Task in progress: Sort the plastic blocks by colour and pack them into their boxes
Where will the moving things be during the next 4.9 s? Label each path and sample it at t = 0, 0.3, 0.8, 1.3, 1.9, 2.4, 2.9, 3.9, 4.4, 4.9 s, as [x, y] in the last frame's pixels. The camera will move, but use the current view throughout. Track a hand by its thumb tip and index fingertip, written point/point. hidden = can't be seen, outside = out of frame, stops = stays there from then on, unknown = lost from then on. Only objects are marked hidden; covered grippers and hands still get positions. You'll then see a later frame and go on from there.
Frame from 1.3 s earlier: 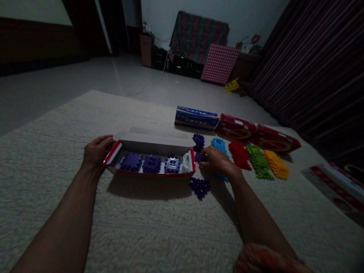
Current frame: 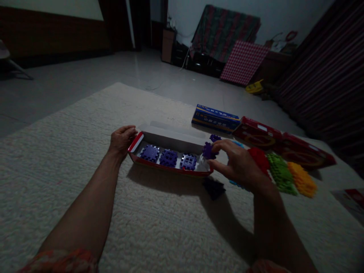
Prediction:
solid purple square block: [209, 151] [191, 158] [188, 161] stops
solid purple square block: hidden hidden hidden [216, 143] [216, 144] [218, 154] [214, 159] [182, 140] [151, 147] [150, 151]
right hand: [212, 160]/[213, 155] [194, 163]/[195, 158] [196, 161]/[198, 155] [228, 145]/[224, 143] [220, 147]/[218, 143] [223, 153]/[218, 155] [218, 166]/[216, 159] [184, 151]/[186, 142] [151, 154]/[154, 145] [193, 131]/[194, 133]

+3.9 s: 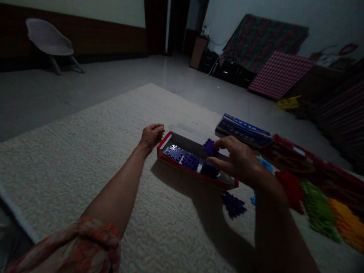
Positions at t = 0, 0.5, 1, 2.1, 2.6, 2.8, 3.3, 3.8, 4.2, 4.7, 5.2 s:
solid purple square block: [210, 148] [177, 148] [174, 151] stops
purple square frame block: hidden hidden hidden [237, 154] [243, 153] [253, 147] [195, 156] [191, 159] stops
purple square frame block: hidden hidden hidden hidden hidden hidden hidden hidden [240, 156] [242, 156] [249, 151]
right hand: [211, 158]/[214, 151] [177, 154]/[181, 147] [225, 141]/[225, 143] [241, 158]/[239, 156] [245, 158]/[244, 151] [248, 153]/[254, 142] [197, 164]/[197, 151] [196, 160]/[197, 148] [254, 150]/[253, 145] [239, 162]/[237, 151] [245, 156]/[245, 145]

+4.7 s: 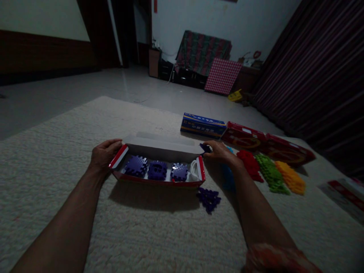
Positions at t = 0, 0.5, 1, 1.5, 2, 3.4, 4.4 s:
purple square frame block: [206, 148] [209, 141] [183, 157] [181, 169] stops
purple square frame block: hidden hidden hidden hidden [203, 153] [208, 146] [146, 161]
right hand: [206, 154]/[202, 145] [208, 148]/[206, 138] [186, 169]/[181, 154] [187, 173]/[180, 159] [199, 158]/[196, 151] [211, 150]/[207, 145] [146, 171]/[145, 164]

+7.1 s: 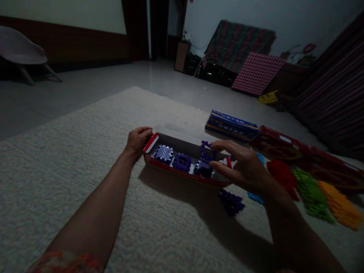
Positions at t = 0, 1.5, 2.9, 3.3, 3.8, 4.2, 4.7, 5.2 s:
purple square frame block: [208, 149] [182, 163] [182, 163] [182, 163] [182, 163] [182, 163] [182, 163] hidden
purple square window block: hidden [231, 154] [206, 165] [203, 167] stops
purple square lattice block: hidden hidden hidden hidden [233, 155] [231, 156] [236, 141] [186, 158]
right hand: [213, 161]/[210, 150] [233, 158]/[227, 150] [212, 172]/[208, 161] [216, 170]/[213, 159] [239, 156]/[232, 147] [232, 160]/[226, 153] [237, 150]/[234, 139] [195, 167]/[189, 155]

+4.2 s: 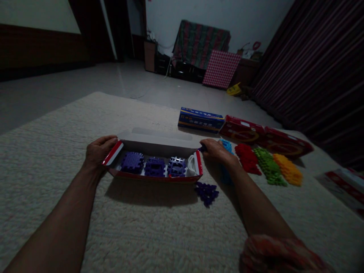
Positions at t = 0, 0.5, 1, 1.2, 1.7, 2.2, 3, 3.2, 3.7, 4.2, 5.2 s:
purple square lattice block: [204, 148] [200, 134] [154, 161] [153, 162] [154, 165] [155, 163] [158, 154] [159, 161] [159, 159] [158, 155] [144, 155]
right hand: [205, 152]/[200, 146] [203, 143]/[200, 132] [164, 169]/[157, 157] [161, 169]/[155, 158] [166, 162]/[161, 156] [164, 162]/[165, 163] [169, 152]/[168, 155] [169, 157]/[169, 161] [170, 154]/[170, 157] [167, 151]/[167, 154] [151, 150]/[154, 153]

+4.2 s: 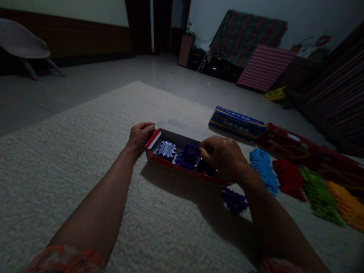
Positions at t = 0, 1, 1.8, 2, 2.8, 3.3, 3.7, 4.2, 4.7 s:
purple square lattice block: [192, 150] [181, 147] [167, 147] stops
purple triangular block: [234, 201] [234, 201] [234, 201] [234, 201] [234, 201] [231, 198] [233, 197] [233, 188] [251, 182]
right hand: [203, 149]/[201, 151] [191, 144]/[190, 147] [177, 148]/[178, 151] [174, 150]/[176, 152] [251, 180]/[246, 180] [237, 202]/[234, 197] [240, 192]/[236, 196] [242, 195]/[236, 188] [257, 189]/[253, 182]

